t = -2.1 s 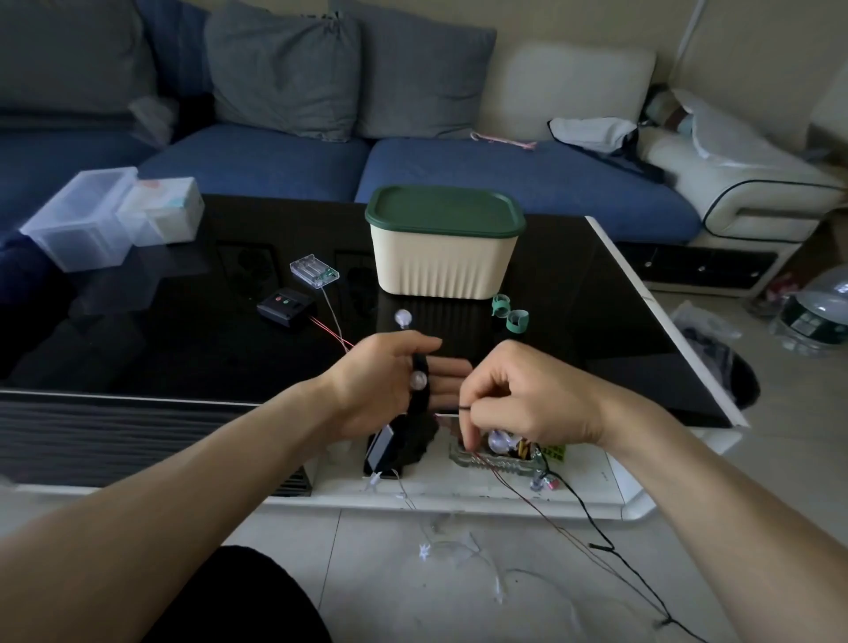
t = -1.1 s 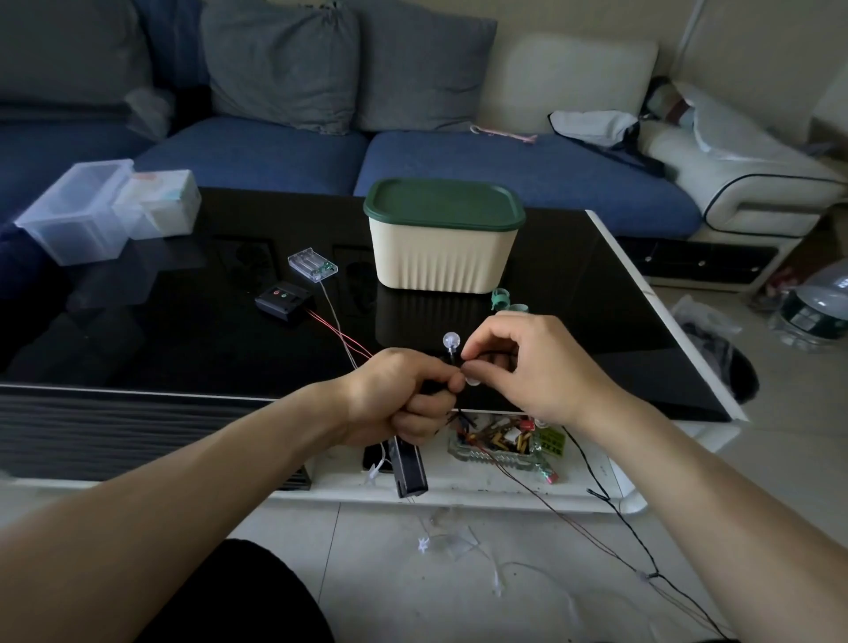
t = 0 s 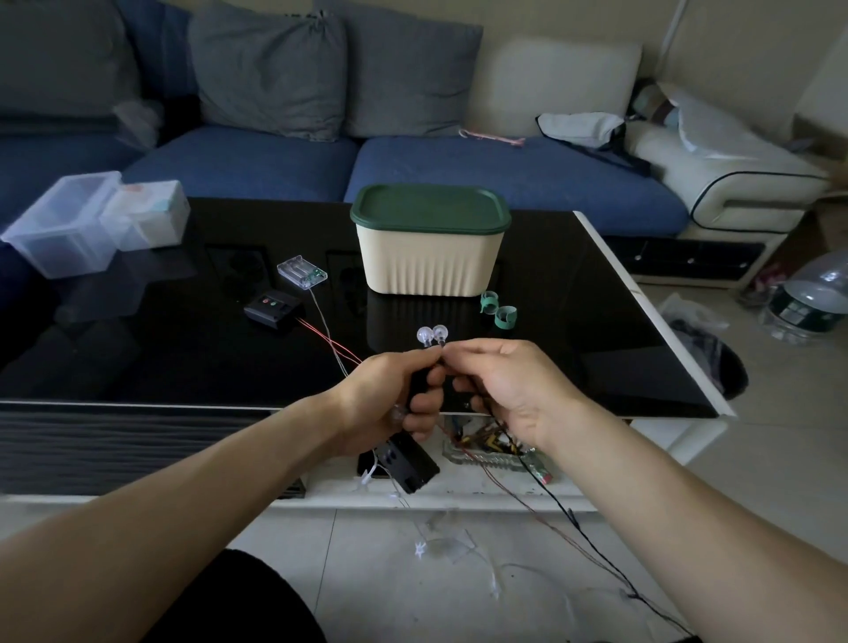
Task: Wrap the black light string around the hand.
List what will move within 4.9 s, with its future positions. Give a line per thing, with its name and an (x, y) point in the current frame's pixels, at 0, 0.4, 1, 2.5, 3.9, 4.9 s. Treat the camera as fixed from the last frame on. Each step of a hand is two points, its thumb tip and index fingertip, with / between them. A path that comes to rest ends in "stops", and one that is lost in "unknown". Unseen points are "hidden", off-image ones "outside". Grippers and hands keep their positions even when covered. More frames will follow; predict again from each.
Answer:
black light string with clear globe bulbs and battery box: (421, 384) (400, 373) (394, 374) (406, 378) (417, 391) (421, 401)
left hand: (442, 349)/(432, 380) (419, 328)/(425, 350) (419, 320)/(454, 347) (425, 354)/(431, 402) (450, 360)/(448, 384) (444, 402)/(503, 404)
right hand: (441, 353)/(433, 354) (448, 354)/(444, 370) (435, 380)/(416, 388) (459, 436)/(467, 422) (448, 356)/(455, 383) (451, 344)/(475, 368)

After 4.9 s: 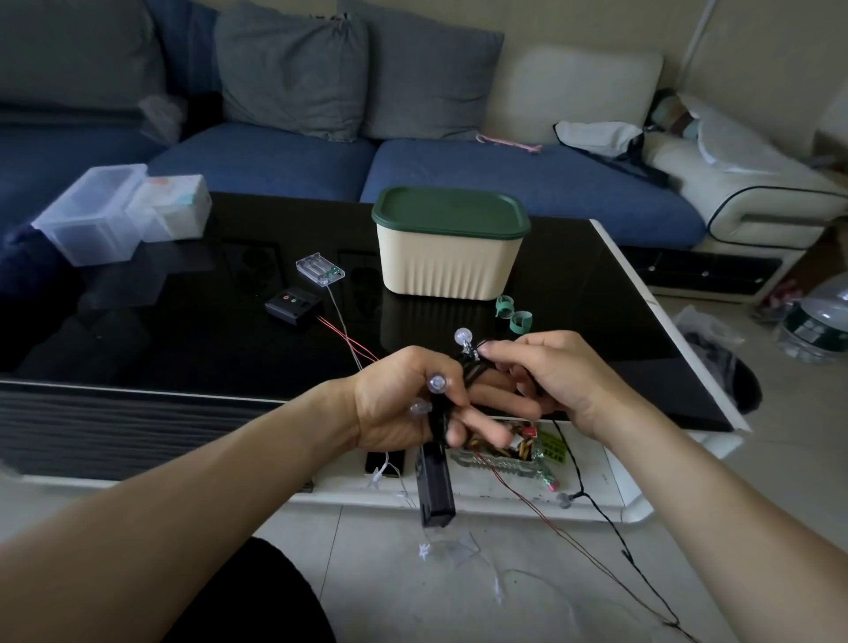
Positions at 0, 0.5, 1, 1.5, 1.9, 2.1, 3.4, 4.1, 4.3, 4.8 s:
black light string with clear globe bulbs and battery box: (441, 400) (446, 380) (390, 341) (423, 369) (438, 383) (442, 404) (409, 374) (394, 354) (397, 355) (424, 385)
left hand: (466, 403)/(523, 406) (477, 340)/(476, 395) (397, 303)/(412, 314) (449, 327)/(459, 328) (473, 338)/(503, 365) (484, 350)/(514, 402) (445, 338)/(432, 385) (411, 312)/(447, 330) (413, 309)/(428, 306) (454, 323)/(470, 373)
right hand: (472, 346)/(495, 371) (488, 348)/(495, 350) (512, 358)/(508, 385) (447, 422)/(451, 428) (450, 399)/(436, 396) (456, 390)/(478, 381) (509, 330)/(520, 364) (443, 414)/(477, 430) (418, 444)/(447, 434) (439, 413)/(448, 430)

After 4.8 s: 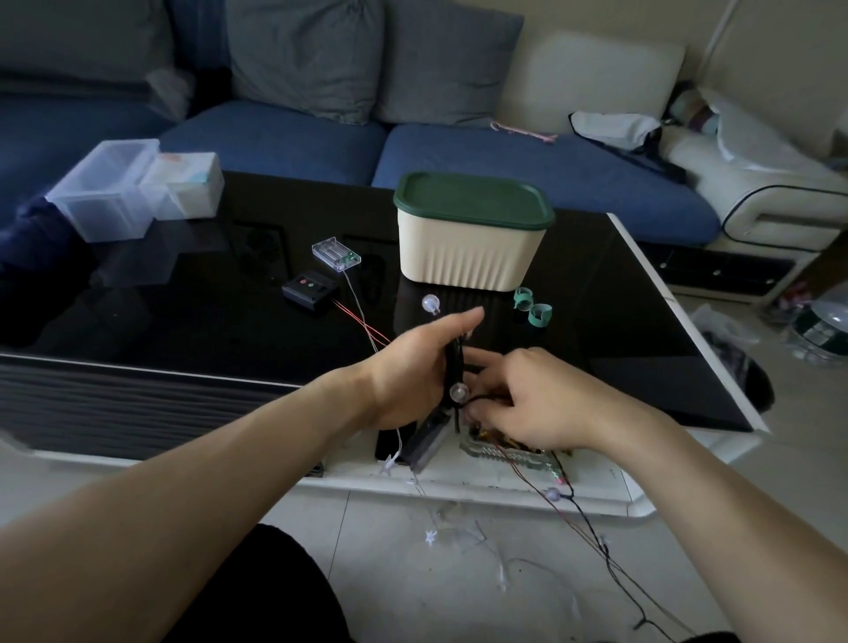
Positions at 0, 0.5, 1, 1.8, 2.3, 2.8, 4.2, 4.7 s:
black light string with clear globe bulbs and battery box: (454, 375) (454, 379) (463, 380) (472, 408) (449, 370) (450, 371) (470, 402) (470, 387)
left hand: (489, 313)/(507, 365) (497, 320)/(503, 395) (478, 348)/(501, 415) (490, 375)/(504, 418) (450, 335)/(462, 353) (468, 331)/(469, 355) (509, 374)/(499, 409) (489, 353)/(498, 391)
right hand: (467, 403)/(476, 421) (453, 404)/(465, 333) (455, 396)/(463, 365) (471, 397)/(481, 359) (503, 352)/(525, 361) (490, 375)/(493, 401) (493, 430)/(497, 405) (510, 368)/(512, 381)

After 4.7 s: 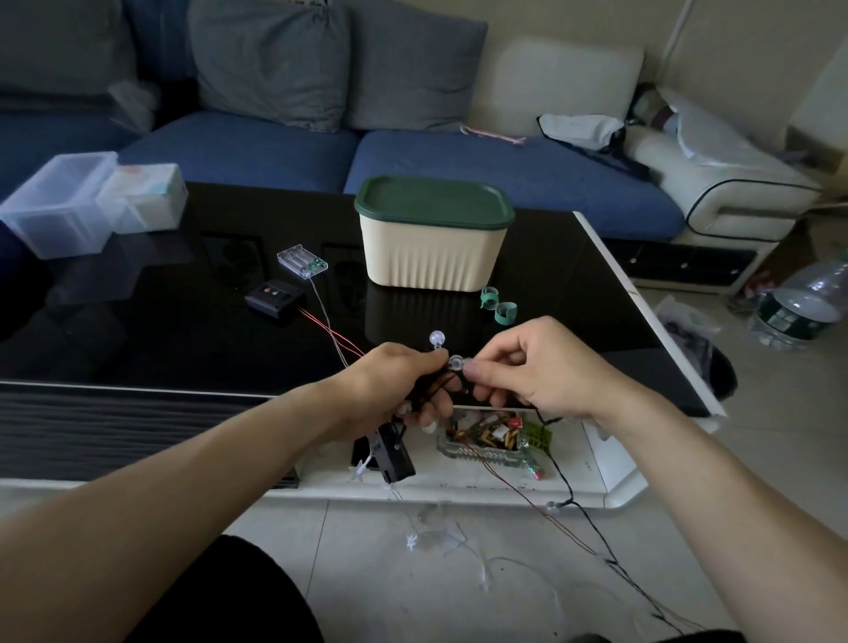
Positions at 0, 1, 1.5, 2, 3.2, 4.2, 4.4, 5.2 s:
black light string with clear globe bulbs and battery box: (427, 387) (419, 370) (410, 357) (376, 345) (418, 383) (412, 374) (408, 374) (404, 345)
left hand: (445, 352)/(455, 390) (441, 329)/(441, 363) (407, 309)/(397, 337) (380, 292)/(374, 308) (447, 348)/(442, 387) (440, 346)/(443, 385) (431, 338)/(431, 369) (420, 311)/(433, 304)
right hand: (464, 365)/(466, 379) (433, 380)/(437, 388) (437, 353)/(444, 387) (446, 391)/(439, 409) (438, 367)/(445, 370) (443, 337)/(441, 343) (446, 325)/(453, 355) (429, 363)/(436, 380)

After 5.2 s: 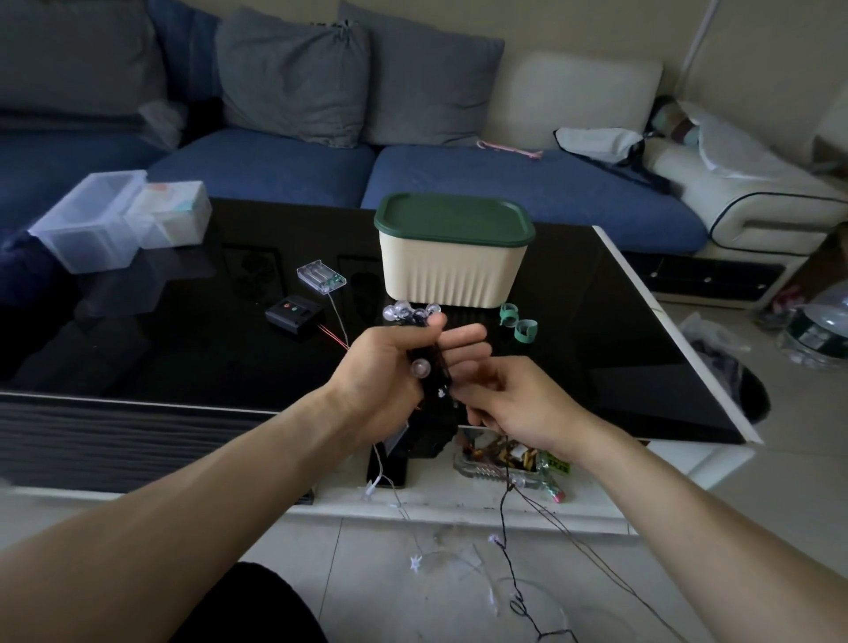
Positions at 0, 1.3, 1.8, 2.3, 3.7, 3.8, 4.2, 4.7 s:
black light string with clear globe bulbs and battery box: (425, 366) (468, 399) (445, 371) (433, 361) (448, 371) (431, 368) (409, 358) (439, 394)
left hand: (443, 332)/(456, 325) (498, 408)/(484, 444) (470, 347)/(476, 375) (455, 333)/(461, 360) (459, 349)/(470, 377) (441, 334)/(452, 361) (402, 302)/(410, 322) (456, 333)/(485, 387)
right hand: (450, 384)/(458, 403) (493, 406)/(500, 400) (497, 408)/(508, 427) (483, 404)/(491, 413) (492, 359)/(495, 372) (488, 368)/(482, 398) (466, 404)/(469, 407) (444, 425)/(446, 429)

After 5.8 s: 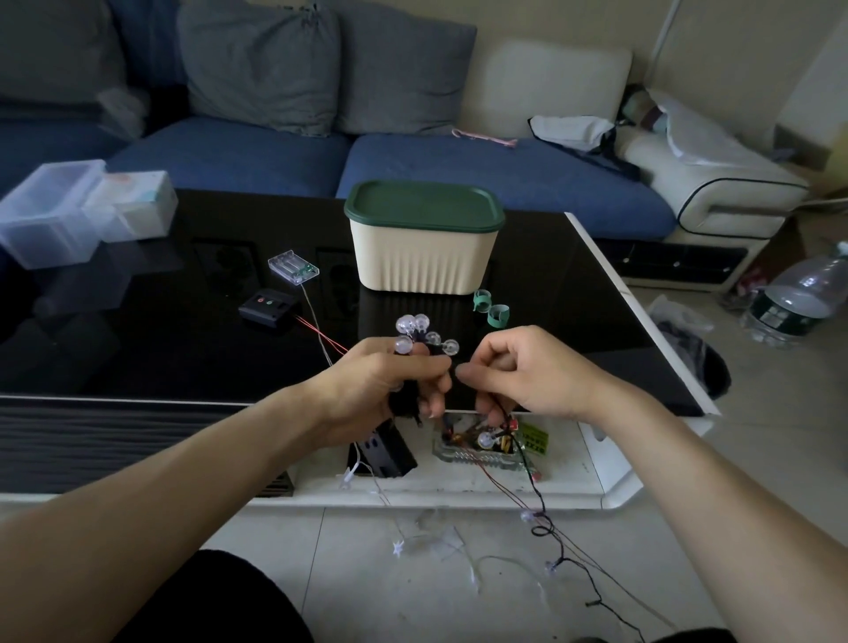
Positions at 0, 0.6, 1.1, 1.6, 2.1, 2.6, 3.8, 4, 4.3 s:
black light string with clear globe bulbs and battery box: (413, 375) (402, 377) (367, 336) (403, 370) (413, 409) (426, 397) (375, 351) (395, 379) (423, 391)
left hand: (452, 359)/(445, 386) (421, 320)/(423, 357) (356, 279)/(372, 307) (420, 330)/(447, 352) (458, 379)/(462, 435) (451, 387)/(423, 427) (419, 337)/(412, 331) (432, 341)/(439, 376) (459, 390)/(448, 418)
right hand: (457, 369)/(467, 379) (429, 397)/(451, 409) (454, 358)/(464, 399) (398, 425)/(434, 441) (424, 403)/(449, 393) (455, 378)/(464, 398) (393, 453)/(398, 452) (416, 362)/(416, 376) (451, 333)/(453, 343)

